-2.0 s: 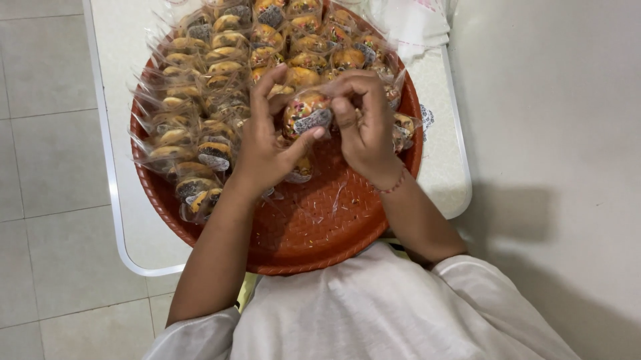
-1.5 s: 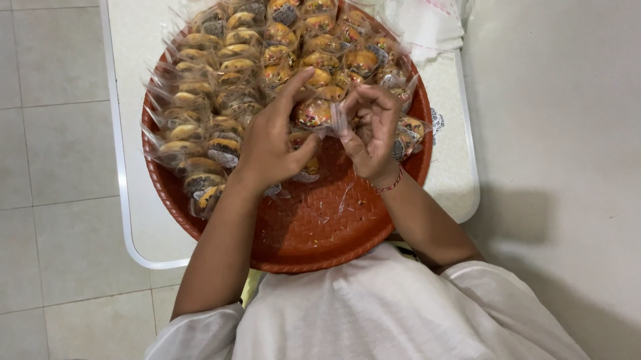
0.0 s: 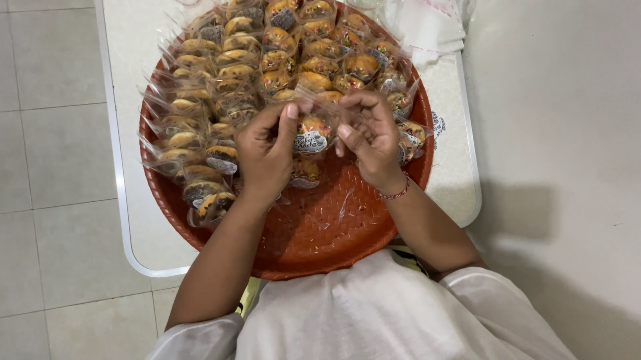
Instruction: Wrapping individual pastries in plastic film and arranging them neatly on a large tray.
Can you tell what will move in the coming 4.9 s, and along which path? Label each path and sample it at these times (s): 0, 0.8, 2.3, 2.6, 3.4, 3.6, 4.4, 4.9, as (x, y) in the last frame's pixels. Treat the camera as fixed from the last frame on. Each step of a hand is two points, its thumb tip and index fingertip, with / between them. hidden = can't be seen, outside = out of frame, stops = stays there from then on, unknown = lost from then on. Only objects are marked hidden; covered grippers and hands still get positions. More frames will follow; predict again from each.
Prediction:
wrapped sprinkle pastry with label: (312, 133) (317, 155) (288, 124) (292, 126) (294, 130) (296, 130) (324, 121) (324, 120)
left hand: (292, 108)/(307, 105) (328, 129)/(324, 132) (262, 101)/(266, 103) (267, 100)/(270, 101) (265, 100)/(270, 104) (265, 97)/(275, 99) (297, 106)/(291, 96) (297, 104)/(297, 105)
right hand: (342, 127)/(346, 101) (334, 127)/(329, 124) (333, 200)/(332, 199) (347, 199)/(327, 191) (329, 118)/(327, 110) (314, 123)/(316, 107) (347, 100)/(350, 103) (352, 99)/(354, 102)

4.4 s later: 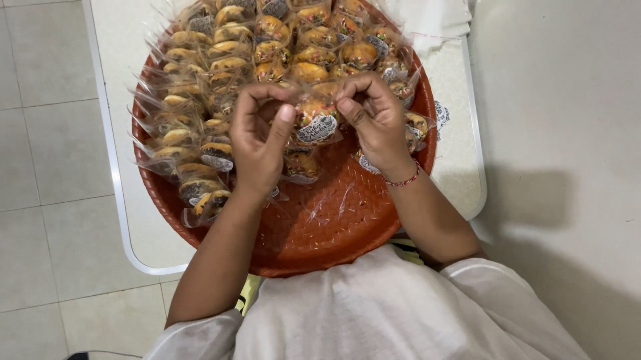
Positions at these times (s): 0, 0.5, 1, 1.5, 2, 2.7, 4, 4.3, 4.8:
left hand: (287, 105)/(281, 94) (288, 102)/(288, 103) (280, 102)/(281, 102) (307, 116)/(295, 86) (296, 108)/(294, 104) (313, 121)/(294, 108) (309, 110)/(298, 130) (297, 110)/(285, 138) (288, 121)/(264, 118)
right hand: (341, 97)/(344, 99) (345, 95)/(348, 98) (343, 99)/(347, 97) (354, 95)/(360, 95) (347, 104)/(350, 105) (342, 105)/(351, 105) (342, 104)/(361, 125) (336, 109)/(357, 132) (336, 117)/(361, 118)

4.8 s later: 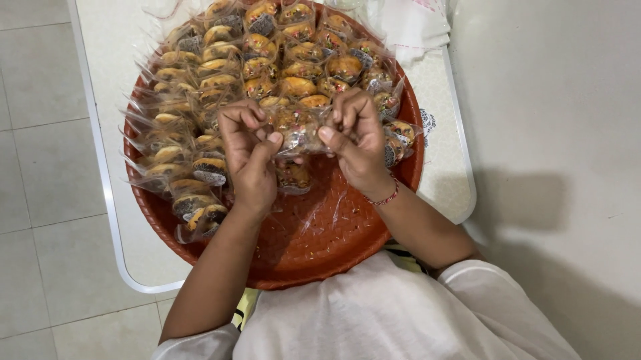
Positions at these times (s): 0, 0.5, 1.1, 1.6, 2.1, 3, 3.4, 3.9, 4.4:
wrapped sprinkle pastry with label: (299, 133) (335, 127) (338, 137) (338, 160) (328, 149) stops
left hand: (277, 131)/(253, 129) (347, 184)/(321, 108) (333, 159)/(316, 112) (260, 139)/(252, 106) (265, 136)/(261, 107) (276, 129)/(268, 109) (282, 127)/(268, 108) (274, 125)/(262, 107) (276, 127)/(265, 106)
right hand: (323, 126)/(348, 125) (359, 105)/(379, 102) (338, 155)/(339, 110) (348, 170)/(344, 154) (335, 158)/(336, 138) (373, 186)/(382, 160) (370, 168)/(371, 153) (375, 154)/(380, 138) (376, 111)/(371, 103)

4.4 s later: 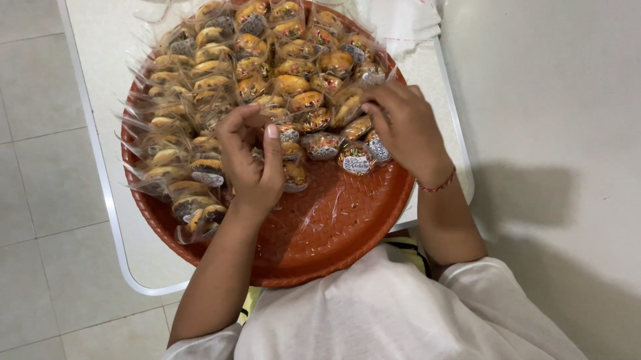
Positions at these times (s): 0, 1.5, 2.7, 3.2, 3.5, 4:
wrapped golden pastry with label: (348, 107) (299, 145) (298, 154) (306, 154) (243, 137) (248, 128)
left hand: (265, 128)/(253, 108) (284, 123)/(288, 113) (298, 128)/(292, 125) (304, 135)/(304, 132) (203, 119)/(202, 118) (204, 113)/(204, 108)
right hand: (365, 107)/(360, 100) (306, 121)/(303, 113) (298, 138)/(298, 122) (310, 127)/(310, 128) (377, 59)/(375, 61) (326, 136)/(329, 133)

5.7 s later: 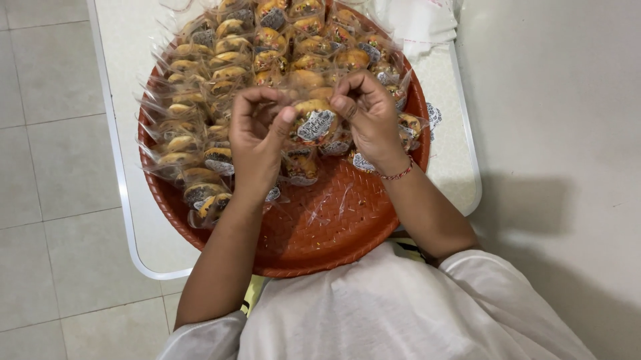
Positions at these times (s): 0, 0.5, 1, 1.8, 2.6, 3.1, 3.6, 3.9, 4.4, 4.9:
wrapped golden pastry with label: (314, 121) (309, 124) (311, 126) (319, 117) (307, 99) (307, 103) (317, 116) (319, 119) (388, 104) (372, 107)
left hand: (290, 109)/(275, 97) (283, 102)/(279, 112) (277, 101)/(254, 107) (301, 118)/(300, 97) (297, 108)/(279, 78) (306, 108)/(279, 85) (311, 127)/(288, 116) (316, 131)/(283, 100) (349, 161)/(373, 137) (341, 154)/(367, 136)
right hand: (332, 100)/(339, 100) (332, 97)/(339, 99) (335, 97)/(351, 95) (349, 112)/(331, 95) (311, 115)/(327, 73) (311, 115)/(321, 84) (323, 126)/(328, 105) (322, 139)/(320, 86) (400, 117)/(392, 89) (374, 116)/(371, 93)

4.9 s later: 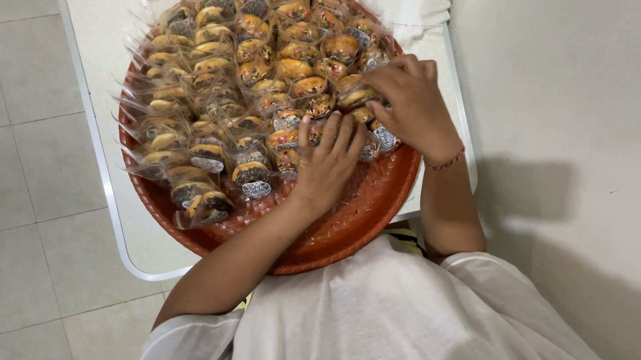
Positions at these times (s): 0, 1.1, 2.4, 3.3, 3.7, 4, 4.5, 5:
wrapped sprinkle pastry: hidden (383, 84) (295, 122) (287, 143) (285, 137) (285, 133) (297, 146) (226, 111)
left hand: (332, 146)/(358, 126) (375, 151)/(377, 137) (274, 102)/(275, 97) (304, 122)/(302, 120) (305, 121)/(302, 121) (277, 111)/(277, 110) (295, 116)/(292, 119) (174, 96)/(174, 97)
right hand: (365, 105)/(361, 81) (398, 73)/(395, 61) (318, 103)/(321, 101) (307, 124)/(304, 116) (307, 124)/(307, 123) (341, 97)/(340, 99) (319, 117)/(305, 103) (362, 67)/(360, 70)

